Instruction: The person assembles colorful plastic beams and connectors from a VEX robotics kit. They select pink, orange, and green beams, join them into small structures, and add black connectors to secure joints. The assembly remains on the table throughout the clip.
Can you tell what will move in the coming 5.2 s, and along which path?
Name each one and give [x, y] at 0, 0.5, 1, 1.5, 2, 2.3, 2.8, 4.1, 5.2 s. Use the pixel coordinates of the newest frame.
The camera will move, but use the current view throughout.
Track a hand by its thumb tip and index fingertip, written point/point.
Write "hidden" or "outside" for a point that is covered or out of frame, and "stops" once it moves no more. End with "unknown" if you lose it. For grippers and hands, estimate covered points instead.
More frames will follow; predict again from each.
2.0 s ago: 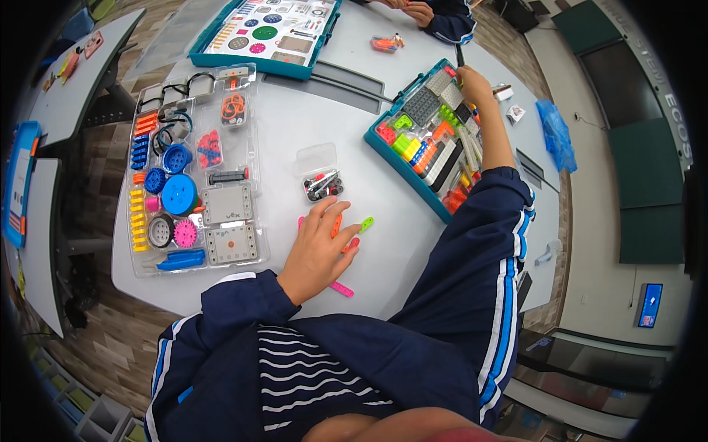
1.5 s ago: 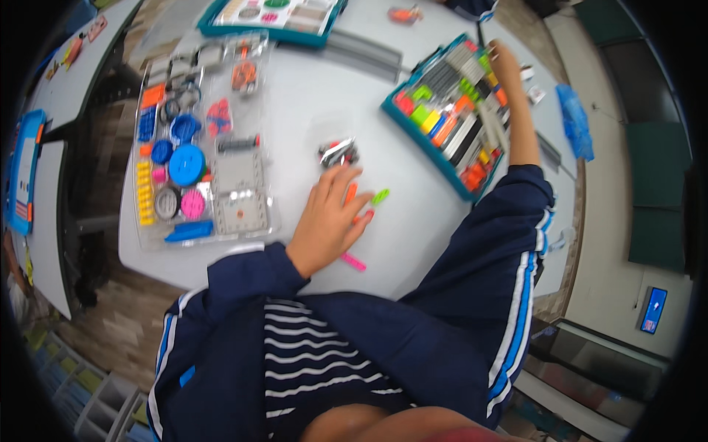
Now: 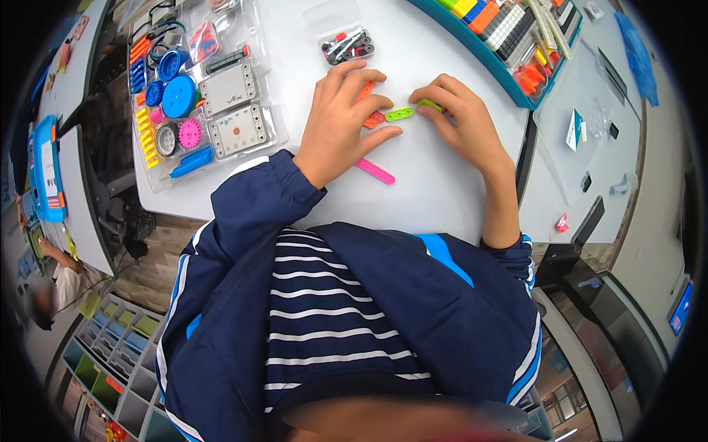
short lime green beam: [399, 114] [399, 114] [387, 115] [394, 116] [386, 123] [390, 122] [394, 123] [397, 118] [394, 115]
short lime green beam: [429, 105] [418, 113] [410, 115] [415, 114] [408, 120] [413, 119] [416, 120] [417, 104] [381, 111]
orange L-shaped beam: [365, 97] [365, 97] [350, 117] [362, 129] [356, 121] stops
tiny red beam: [377, 116] [367, 116] [399, 138] stops
left hand: [393, 131]/[387, 108] [383, 127]/[371, 100] [370, 123]/[367, 104] [384, 144]/[380, 120] [371, 140]/[375, 108] [378, 141]/[378, 117] [384, 142]/[389, 121] [380, 134]/[382, 127] [378, 125]/[383, 95]
right hand: [421, 110]/[411, 95] [412, 120]/[404, 105] [402, 123]/[398, 108] [409, 124]/[405, 109] [402, 127]/[397, 115] [408, 125]/[401, 113] [412, 126]/[405, 114] [415, 108]/[405, 92] [403, 120]/[400, 103]

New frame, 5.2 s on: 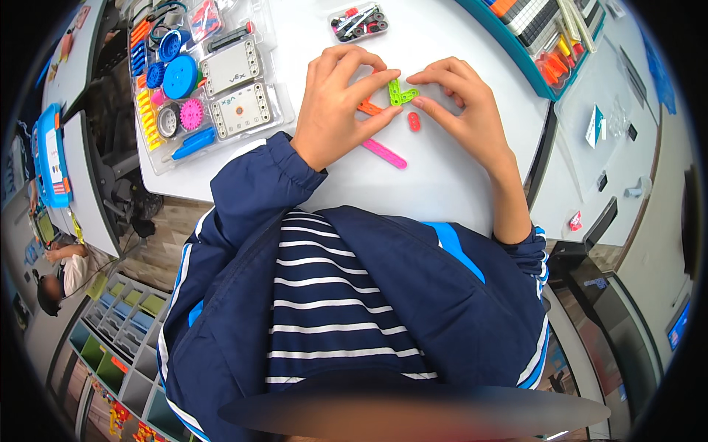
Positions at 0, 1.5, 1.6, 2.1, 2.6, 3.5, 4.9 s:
short lime green beam: [395, 92] [403, 83] [407, 80] [369, 37] outside [349, 17] hidden
left hand: [391, 106]/[397, 75] [407, 99]/[402, 74] [411, 97]/[406, 72] [419, 84]/[412, 63] [331, 3]/outside [355, 30]/[351, 1] [352, 31]/[335, 23]
right hand: [417, 102]/[415, 84] [425, 92]/[418, 79] [425, 87]/[420, 74] [432, 77]/[429, 64] [393, 4]/outside [396, 16]/[394, 11] [385, 18]/[393, 19]

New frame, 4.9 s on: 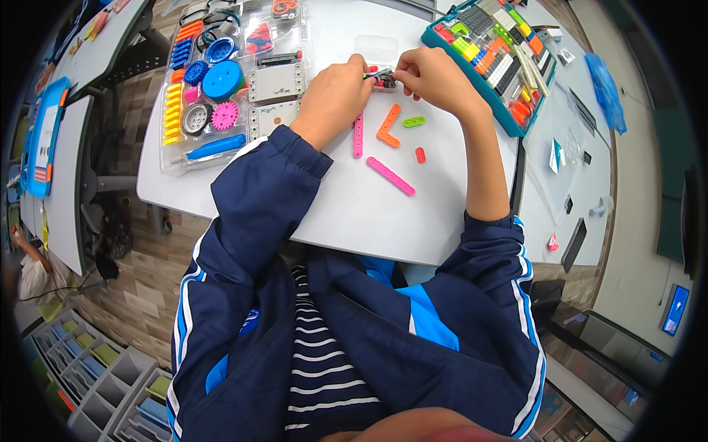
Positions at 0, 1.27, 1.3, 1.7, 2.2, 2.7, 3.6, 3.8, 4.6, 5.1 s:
short lime green beam: hidden hidden hidden [355, 66] [352, 63] [356, 64] [352, 49] [356, 46] [358, 42] [374, 36]
thin metal shaft: [382, 73] [384, 72] [384, 73] [375, 70] [370, 67] [373, 69] [372, 41] hidden hidden hidden
left hand: [371, 82]/[357, 75] [358, 74]/[352, 61] [358, 73]/[353, 60] [360, 71]/[353, 61] [360, 69]/[354, 58] [367, 67]/[359, 66] [347, 21]/[383, 18] [344, 17]/[384, 7] [344, 13]/outside [355, 17]/[388, 10]
right hand: [397, 75]/[401, 77] [400, 70]/[402, 68] [399, 69]/[401, 67] [389, 70]/[391, 68] [386, 66]/[385, 65] [384, 69]/[382, 69] [393, 45]/[386, 34] [373, 53]/[365, 42] [374, 47]/[365, 36] [384, 44]/[370, 32]

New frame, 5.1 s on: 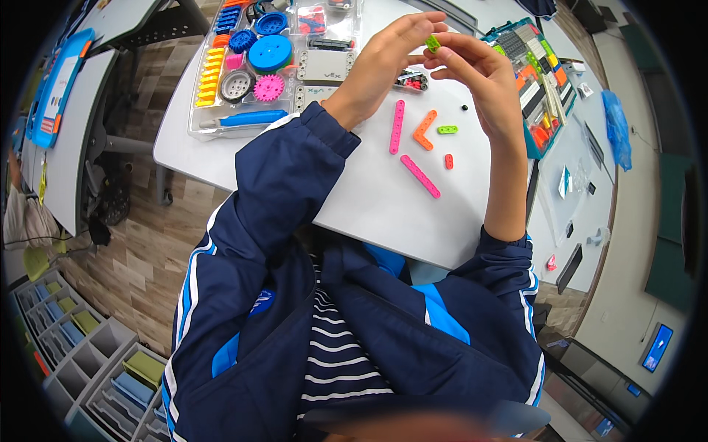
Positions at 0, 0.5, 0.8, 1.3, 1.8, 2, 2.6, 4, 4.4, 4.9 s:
short lime green beam: [447, 130] [447, 130] [447, 128] [467, 117] [462, 121] [468, 123] [472, 122] [494, 136] [488, 134] [490, 132]
short lime green beam: [433, 43] [429, 31] [437, 56] [457, 99] [461, 107] [461, 108] [463, 111] [487, 127] [477, 126] [481, 122]
tiny red beam: [449, 161] [449, 161] [449, 161] [449, 161] [449, 161] [449, 161] [449, 161] [468, 133] stops
left hand: [423, 22]/[447, 22] [426, 36]/[436, 38] [435, 55]/[442, 62] [454, 93]/[454, 106] [458, 109]/[457, 112] [457, 119]/[457, 116] [457, 125]/[458, 118] [466, 144]/[465, 127] [467, 145]/[466, 128] [458, 127]/[459, 111]
right hand: [442, 53]/[428, 38] [469, 66]/[467, 53] [448, 134]/[449, 118] [469, 124]/[470, 110] [466, 125]/[465, 112] [466, 125]/[467, 112] [467, 124]/[463, 111] [496, 135]/[484, 124] [482, 135]/[478, 122] [485, 130]/[481, 117]

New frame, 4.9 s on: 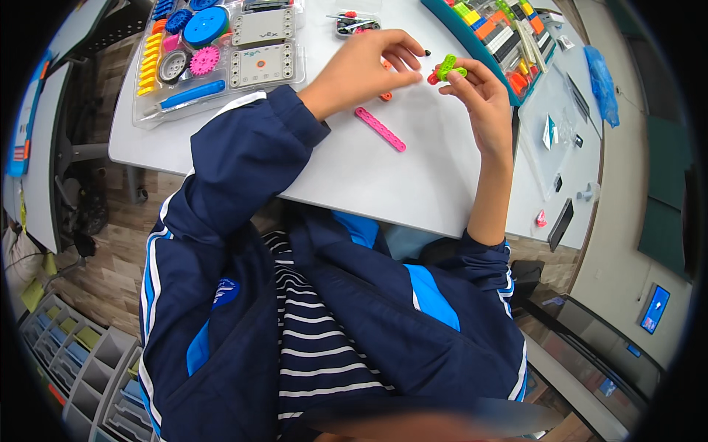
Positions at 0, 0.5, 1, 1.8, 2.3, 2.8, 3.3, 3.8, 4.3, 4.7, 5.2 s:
short lime green beam: [456, 73] [427, 80] [422, 82] [433, 77] [439, 74] [436, 70] [441, 73] [456, 78] [449, 88] [454, 79] [448, 81]
short lime green beam: [446, 66] [416, 77] [413, 79] [422, 74] [427, 68] [424, 66] [436, 65] [450, 68] [442, 80] [444, 70] [434, 73]
orange L-shaped beam: [385, 92] [379, 84] [379, 85] [401, 69] [406, 61] [405, 59] [402, 56] [398, 77] [390, 79] stops
tiny red beam: [434, 78] [407, 90] [405, 95] [414, 87] [419, 78] [420, 76] [422, 74] [433, 73] [416, 54] [360, 0] [358, 2]
left hand: [418, 72]/[419, 55] [389, 97]/[386, 73] [385, 97]/[383, 75] [399, 85]/[407, 69] [413, 87]/[413, 55] [417, 85]/[413, 58] [413, 78]/[409, 57] [402, 72]/[408, 47] [412, 55]/[415, 56] [360, 1]/outside [379, 16]/[378, 5]
right hand: [451, 73]/[446, 61] [421, 84]/[416, 75] [416, 85]/[413, 75] [427, 80]/[422, 70] [433, 76]/[430, 63] [432, 74]/[424, 62] [440, 72]/[431, 63] [451, 78]/[443, 64] [441, 92]/[434, 77] [440, 81]/[444, 71] [440, 85]/[444, 74]

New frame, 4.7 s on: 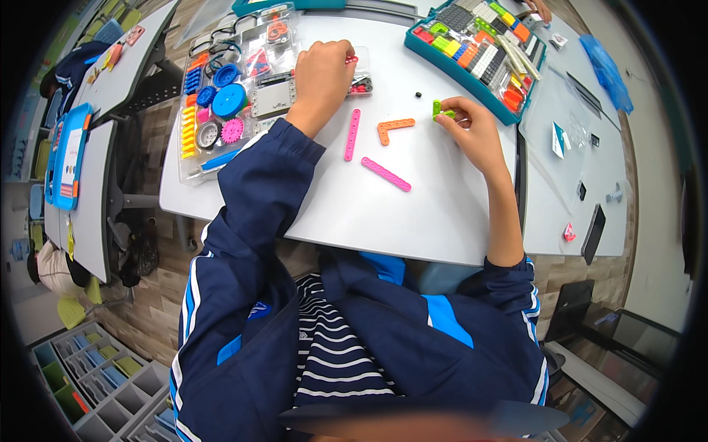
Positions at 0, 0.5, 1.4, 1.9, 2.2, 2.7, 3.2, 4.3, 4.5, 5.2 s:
short lime green beam: hidden hidden hidden hidden hidden hidden hidden [413, 91] [409, 91] [391, 69]
orange L-shaped beam: [391, 126] [391, 126] [399, 123] [391, 78] [383, 73] [376, 71] [365, 64] [394, 74] [392, 77] [372, 62]
left hand: [352, 60]/[351, 53] [368, 71]/[365, 61] [387, 133]/[385, 123] [397, 96]/[395, 93] [393, 90]/[387, 90] [387, 89]/[380, 86] [376, 80]/[371, 76] [401, 89]/[407, 88] [402, 94]/[405, 90] [386, 78]/[385, 76]
right hand: [437, 118]/[440, 108] [440, 121]/[442, 111] [435, 113]/[440, 101] [475, 57]/[477, 51] [505, 10]/[506, 11] [493, 6]/[507, 4] [499, 5]/[505, 8] [412, 75]/[412, 69] [412, 78]/[410, 71] [431, 114]/[437, 100]

